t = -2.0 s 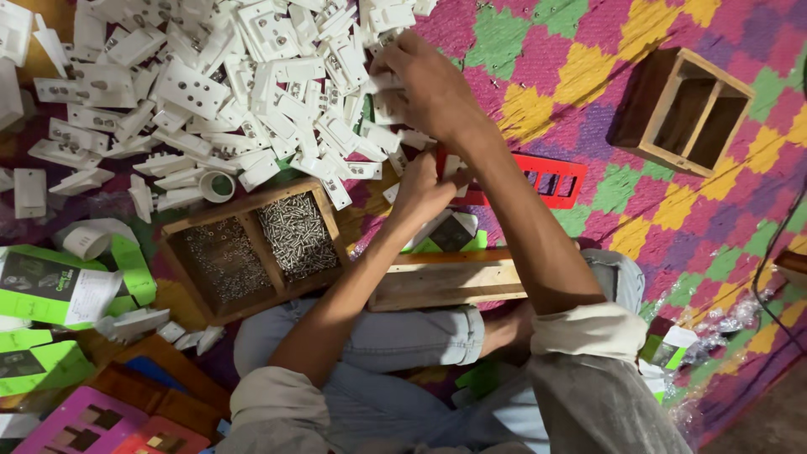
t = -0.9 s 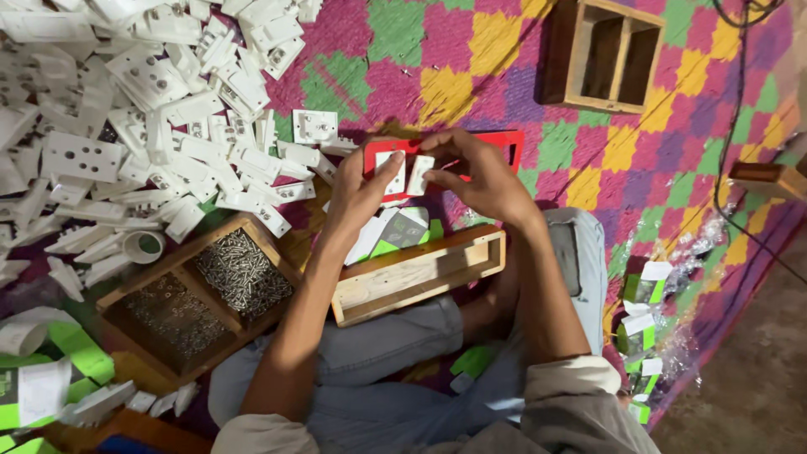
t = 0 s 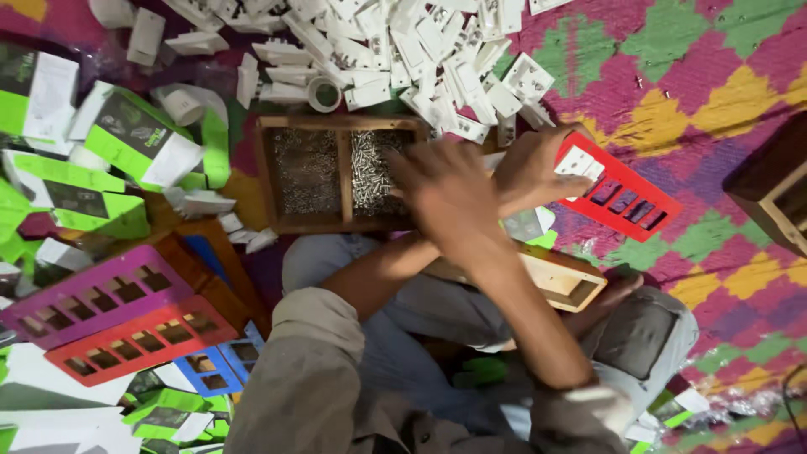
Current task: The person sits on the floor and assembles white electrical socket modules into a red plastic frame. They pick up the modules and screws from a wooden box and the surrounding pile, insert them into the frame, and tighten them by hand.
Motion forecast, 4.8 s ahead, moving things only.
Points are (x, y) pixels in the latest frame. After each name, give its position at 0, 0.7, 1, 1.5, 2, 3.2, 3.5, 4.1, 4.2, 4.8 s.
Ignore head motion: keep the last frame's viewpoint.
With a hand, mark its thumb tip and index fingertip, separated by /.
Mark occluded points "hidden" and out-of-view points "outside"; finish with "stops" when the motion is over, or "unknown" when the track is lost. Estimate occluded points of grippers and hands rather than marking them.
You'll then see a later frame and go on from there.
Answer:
red plastic frame: (610, 187) (592, 189) (597, 184) (642, 175) (626, 192) (701, 240) (563, 73) outside outside (603, 8)
white square socket module: (572, 164) (541, 163) (546, 155) (586, 150) (577, 169) (575, 180) (542, 92) (532, 114) (530, 118) (540, 132)
white narrow switch module: (589, 175) (562, 178) (568, 171) (605, 166) (594, 181) (594, 194) (552, 83) (545, 73) (545, 78) (557, 95)
left hand: (585, 187)/(578, 138) (563, 181)/(559, 150) (568, 176)/(565, 141) (609, 168)/(605, 133) (598, 191)/(600, 154) (585, 242)/(611, 165) (547, 106)/(538, 68) (503, 53)/(555, 49) (499, 58)/(548, 49) (521, 71)/(574, 80)
right hand: (413, 191)/(404, 163) (449, 214)/(448, 200) (605, 171)/(618, 162) (614, 164)/(629, 151) (597, 176)/(624, 166) (648, 231)/(693, 188) (727, 144)/(749, 142) (632, 63)/(643, 59) (639, 63)/(650, 53) (648, 93)/(646, 97)

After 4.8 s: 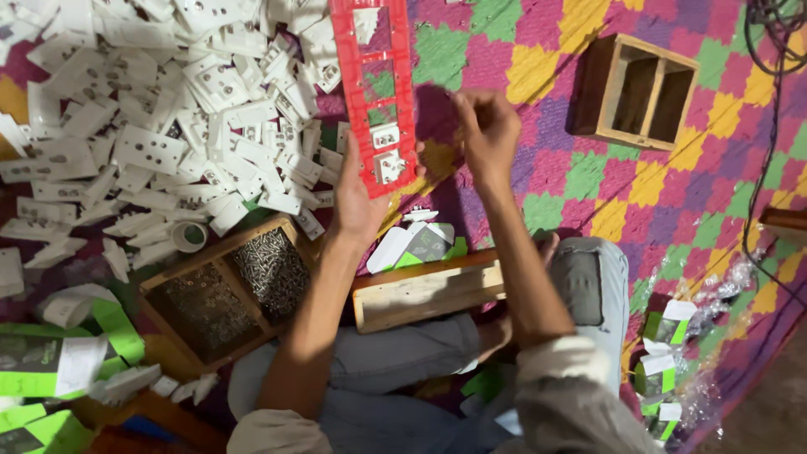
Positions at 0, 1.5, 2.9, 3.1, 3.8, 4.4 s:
red plastic frame: (376, 69) (408, 68) (408, 66) (409, 64) (444, 66) (458, 65)
white square socket module: (390, 166) (413, 167) (418, 164) (419, 166) (431, 169) (437, 168)
white narrow switch module: (385, 136) (410, 136) (414, 132) (416, 135) (435, 141) (440, 145)
left hand: (346, 136)/(393, 120) (369, 135)/(407, 122) (369, 131)/(411, 114) (372, 131)/(413, 116) (412, 153)/(421, 129) (424, 163)/(435, 135)
right hand: (458, 98)/(460, 101) (426, 139)/(438, 133) (428, 174)/(442, 131) (428, 174)/(443, 133) (446, 144)/(455, 134) (452, 132)/(454, 139)

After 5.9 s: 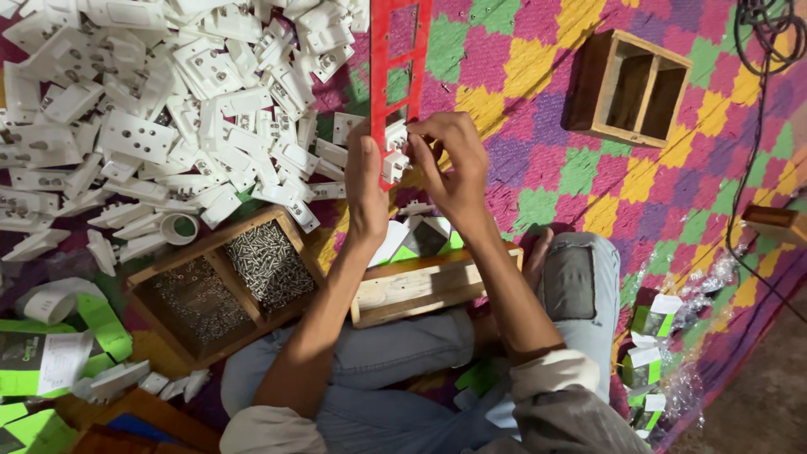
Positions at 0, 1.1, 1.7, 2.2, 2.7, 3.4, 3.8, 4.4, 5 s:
red plastic frame: (400, 57) (383, 58) (453, 74) (432, 81) (464, 73) (449, 87) (448, 84) (466, 77) (476, 75)
white square socket module: (395, 165) (394, 163) (439, 190) (425, 184) (444, 178) (445, 190) (445, 186) (453, 187) (453, 186)
white narrow switch module: (396, 135) (391, 131) (443, 159) (425, 157) (447, 165) (444, 160) (444, 158) (454, 162) (455, 163)
left hand: (363, 143)/(386, 121) (349, 131)/(392, 123) (435, 159)/(415, 123) (432, 159)/(423, 134) (457, 173)/(446, 148) (455, 163)/(443, 136) (451, 161)/(420, 126) (464, 163)/(453, 133) (462, 165)/(457, 137)
right hand: (414, 140)/(417, 128) (405, 172)/(415, 129) (457, 173)/(460, 131) (478, 156)/(475, 143) (287, 282)/(290, 277) (304, 265)/(296, 255) (322, 247)/(324, 242) (477, 165)/(487, 159) (470, 167)/(478, 166)

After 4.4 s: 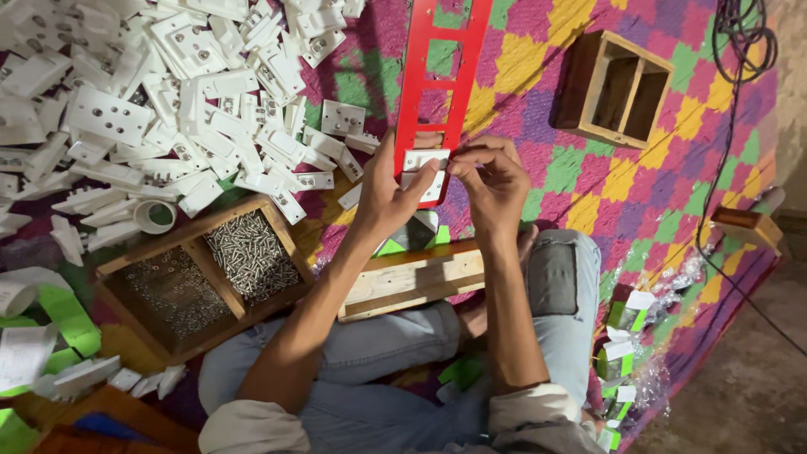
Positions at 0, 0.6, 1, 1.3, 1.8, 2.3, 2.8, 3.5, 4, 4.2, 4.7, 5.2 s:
red plastic frame: (439, 76) (448, 75) (446, 74) (439, 77) (415, 71) (434, 72) (430, 60) (445, 49) (436, 44) (451, 47) (429, 72) (447, 82)
white narrow switch module: (426, 160) (427, 161) (425, 160) (421, 159) (411, 151) (414, 155) (422, 143) (428, 157) (423, 154) (435, 154) (420, 156) (432, 158)
left hand: (436, 162)/(426, 132) (434, 164)/(429, 136) (432, 163)/(427, 141) (430, 161)/(424, 139) (419, 152)/(409, 131) (425, 159)/(417, 135) (433, 147)/(414, 117) (441, 158)/(410, 125) (436, 159)/(410, 132) (445, 160)/(419, 124) (439, 158)/(426, 140) (438, 158)/(431, 134)
right hand: (450, 164)/(459, 159) (442, 166)/(450, 165) (442, 161)/(450, 146) (440, 158)/(444, 144) (433, 159)/(439, 152) (435, 148)/(437, 157) (447, 167)/(439, 168) (240, 249)/(224, 242) (262, 256)/(232, 245) (237, 266)/(220, 252) (473, 178)/(473, 171) (454, 168)/(457, 159)

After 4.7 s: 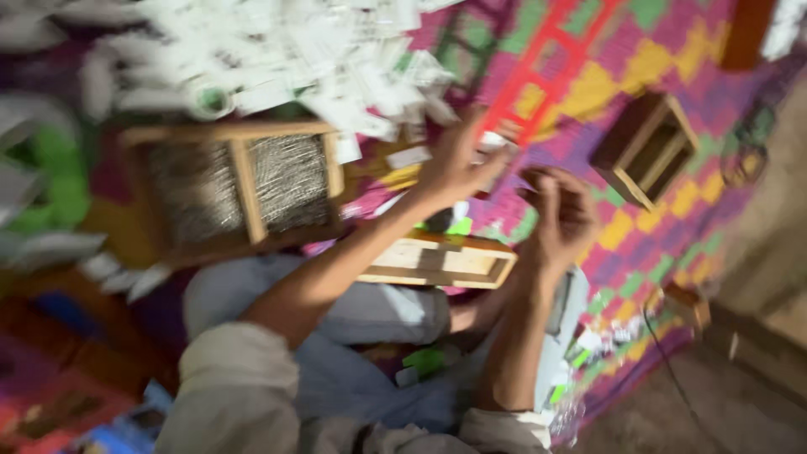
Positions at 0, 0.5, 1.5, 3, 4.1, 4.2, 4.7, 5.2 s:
red plastic frame: (542, 66) (559, 81) (568, 64) (537, 188) (463, 86) (481, 86) (506, 112) (505, 125)
white square socket module: hidden (500, 171) hidden (586, 271) outside outside (530, 32) (537, 46)
white narrow switch module: (496, 143) (513, 147) (509, 142) (567, 247) (469, 28) (491, 28) (520, 68) (523, 80)
left hand: (513, 151)/(507, 129) (520, 150)/(522, 125) (518, 150)/(507, 113) (545, 275)/(590, 231) (435, 29)/(480, 26) (456, 28)/(498, 28) (491, 61)/(524, 75) (498, 77)/(525, 83)
right hand: (548, 180)/(550, 174) (522, 166)/(528, 158) (530, 161)/(520, 155) (619, 236)/(607, 233) (577, 121)/(583, 106) (594, 92)/(600, 79) (598, 27)/(604, 27) (579, 93)/(585, 95)

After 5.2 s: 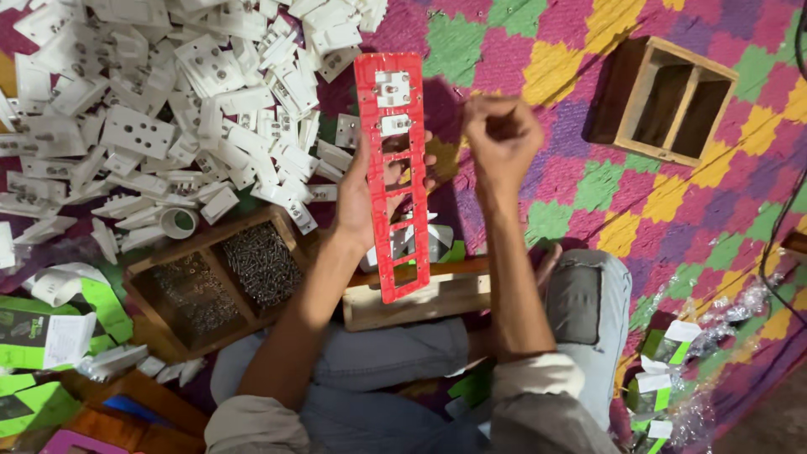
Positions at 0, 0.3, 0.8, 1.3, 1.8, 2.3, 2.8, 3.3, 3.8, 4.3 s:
red plastic frame: (395, 174) (395, 178) (398, 180) (394, 180) (391, 182) (392, 183) (390, 182) (389, 180) (409, 185) (391, 164)
white square socket module: (393, 88) (397, 93) (404, 95) (397, 91) (393, 91) (393, 90) (389, 89) (359, 95) (345, 137) (347, 133)
white narrow switch module: (395, 125) (399, 129) (402, 132) (397, 129) (394, 130) (393, 129) (391, 129) (369, 124) (380, 153) (374, 147)
left hand: (359, 137)/(406, 124) (360, 142)/(404, 131) (364, 140)/(411, 138) (357, 136)/(404, 129) (352, 137)/(405, 131) (351, 137)/(407, 131) (349, 138)/(406, 136) (345, 144)/(371, 121) (366, 158)/(394, 141) (374, 149)/(387, 150)
right hand: (472, 110)/(478, 110) (428, 144)/(430, 128) (424, 137)/(426, 126) (408, 146)/(423, 139) (402, 169)/(415, 125) (409, 172)/(430, 124) (405, 170)/(427, 137) (386, 228)/(404, 160) (470, 193)/(443, 158) (344, 190)/(320, 176)

